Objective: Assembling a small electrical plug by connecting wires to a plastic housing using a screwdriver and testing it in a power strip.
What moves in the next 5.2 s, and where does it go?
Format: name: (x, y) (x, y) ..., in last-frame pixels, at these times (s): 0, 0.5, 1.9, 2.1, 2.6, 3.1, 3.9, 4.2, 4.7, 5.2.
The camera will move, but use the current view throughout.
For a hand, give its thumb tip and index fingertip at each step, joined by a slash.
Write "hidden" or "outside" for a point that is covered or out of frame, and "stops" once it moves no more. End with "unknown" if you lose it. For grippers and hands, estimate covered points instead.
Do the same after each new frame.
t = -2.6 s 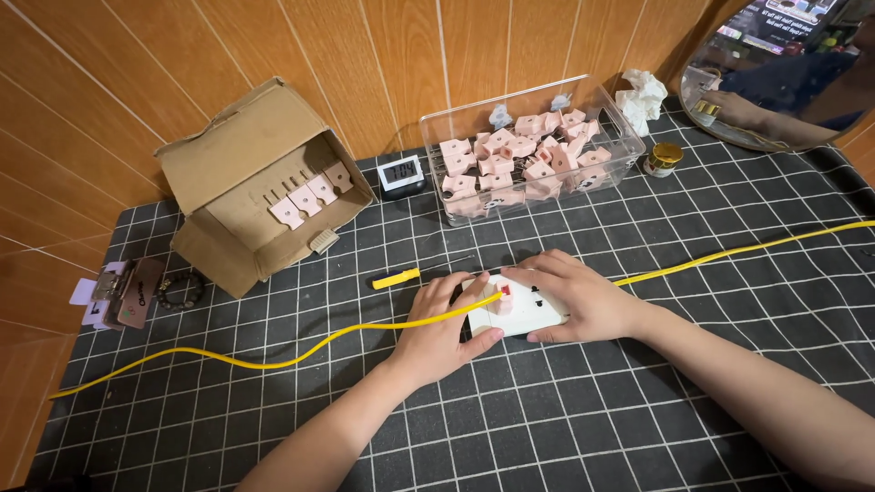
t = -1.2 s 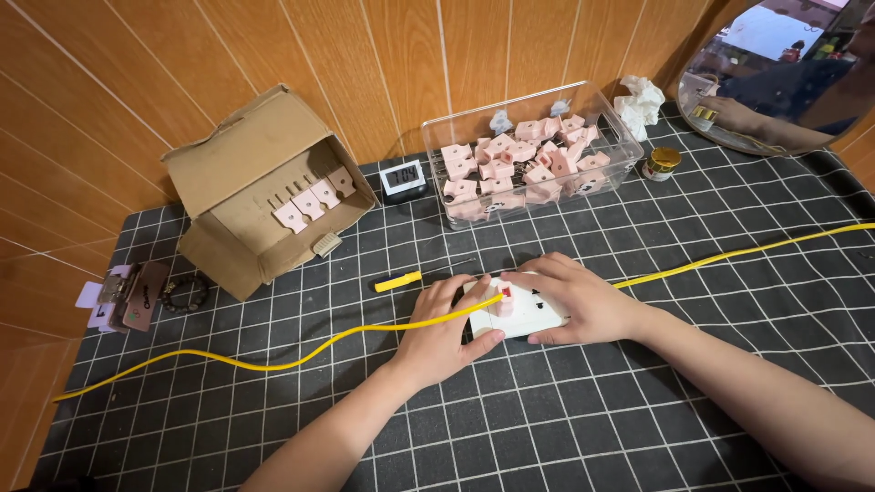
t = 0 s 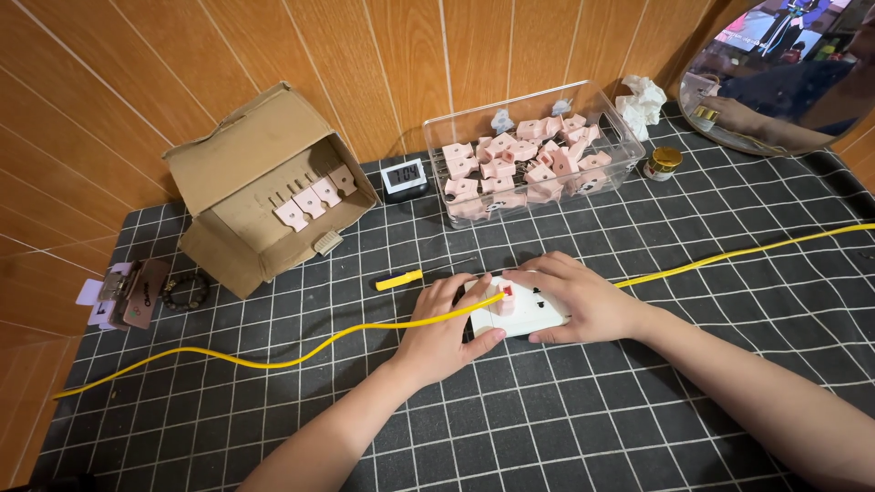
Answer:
pink plug with yellow cord: (505, 299) (505, 299) (505, 299) (509, 302) (533, 284) (552, 284) (552, 301) stops
left hand: (499, 335)/(489, 272) (499, 333)/(489, 272) (499, 340)/(493, 279) (505, 350)/(499, 288) (509, 350)/(500, 290) (505, 350)/(499, 285) (506, 352)/(501, 284) (505, 351)/(501, 283) (503, 349)/(501, 284) (504, 346)/(494, 275)
right hand: (530, 342)/(507, 275) (531, 342)/(506, 272) (529, 344)/(510, 280) (513, 329)/(507, 292) (532, 294)/(525, 274) (553, 294)/(552, 275) (549, 313)/(548, 291) (548, 336)/(534, 285) (550, 344)/(528, 268) (547, 345)/(528, 275)

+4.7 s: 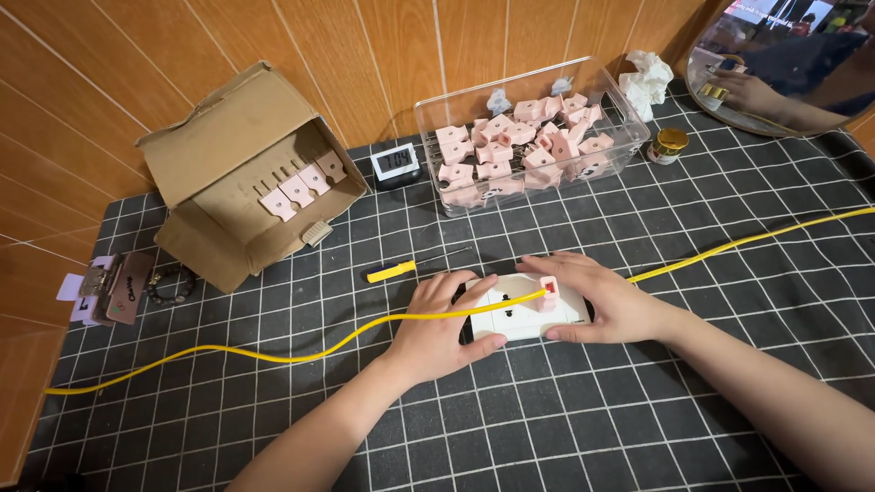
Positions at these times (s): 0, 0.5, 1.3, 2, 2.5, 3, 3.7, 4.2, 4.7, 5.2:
left hand: (499, 344)/(497, 276) (500, 340)/(489, 266) (499, 340)/(489, 265) (499, 341)/(493, 270) (499, 341)/(488, 265) stops
right hand: (548, 339)/(525, 260) (545, 339)/(525, 266) (547, 340)/(529, 252) (545, 342)/(525, 274) (545, 342)/(527, 263) (546, 341)/(532, 240) (545, 341)/(525, 263) (546, 341)/(529, 247) (547, 341)/(528, 252) (546, 340)/(525, 258)

